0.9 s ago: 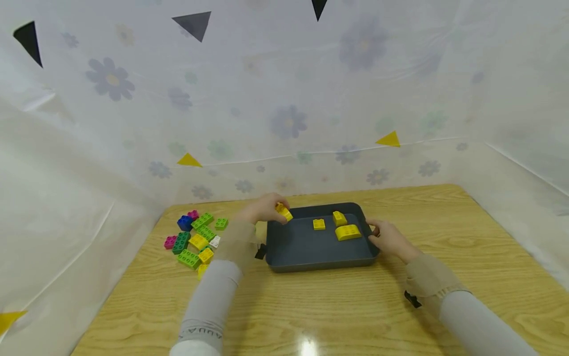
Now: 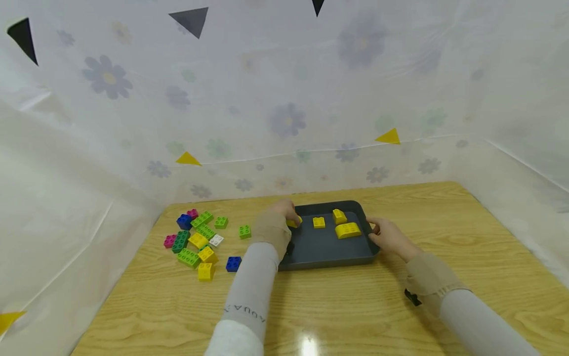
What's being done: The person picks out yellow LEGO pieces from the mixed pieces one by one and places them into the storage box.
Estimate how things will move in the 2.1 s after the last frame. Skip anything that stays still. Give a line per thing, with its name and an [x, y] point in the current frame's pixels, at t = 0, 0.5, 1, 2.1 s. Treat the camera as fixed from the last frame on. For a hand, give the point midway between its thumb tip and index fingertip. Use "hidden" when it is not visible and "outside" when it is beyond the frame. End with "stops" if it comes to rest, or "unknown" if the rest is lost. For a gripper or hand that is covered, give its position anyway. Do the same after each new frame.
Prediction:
left hand: [300, 221] [303, 218] [304, 222] [306, 207]

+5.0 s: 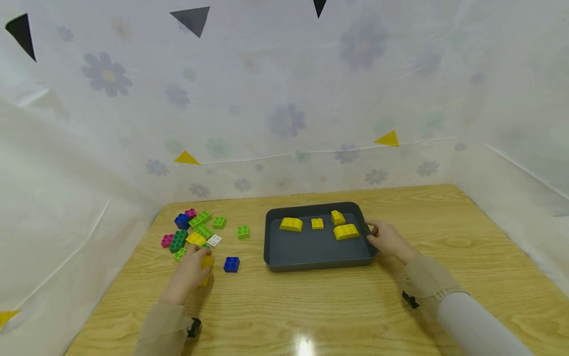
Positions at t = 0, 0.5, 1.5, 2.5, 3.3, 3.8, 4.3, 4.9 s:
square yellow brick: [207, 260] [208, 260] [237, 217] [298, 218] [325, 236] [330, 239] stops
left hand: [213, 263] [212, 262] [243, 219] [304, 219] [331, 235] [337, 238] [337, 239] [337, 229]

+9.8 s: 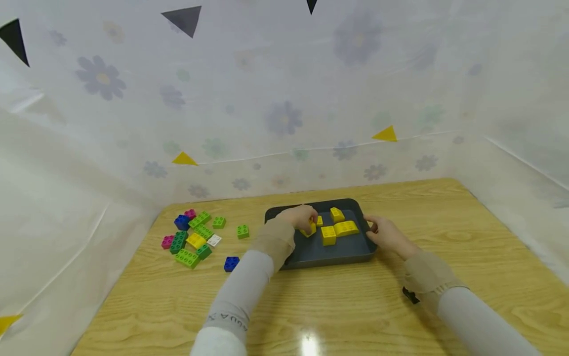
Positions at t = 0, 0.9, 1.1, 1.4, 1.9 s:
left hand: [316, 229] [319, 235] [319, 235] [320, 234] [300, 201]

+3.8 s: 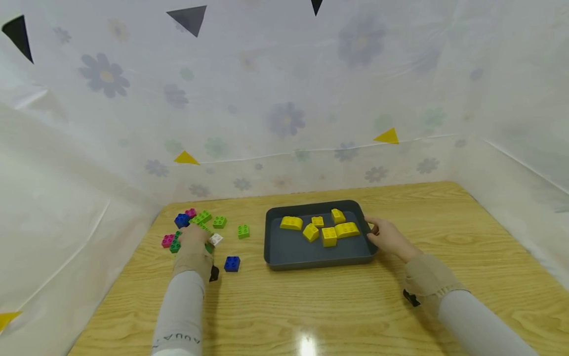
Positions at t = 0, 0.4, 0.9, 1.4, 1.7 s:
rectangular yellow brick: hidden hidden [204, 239] [216, 222] [235, 213]
left hand: [202, 232] [202, 232] [202, 230] [219, 213] [241, 202]

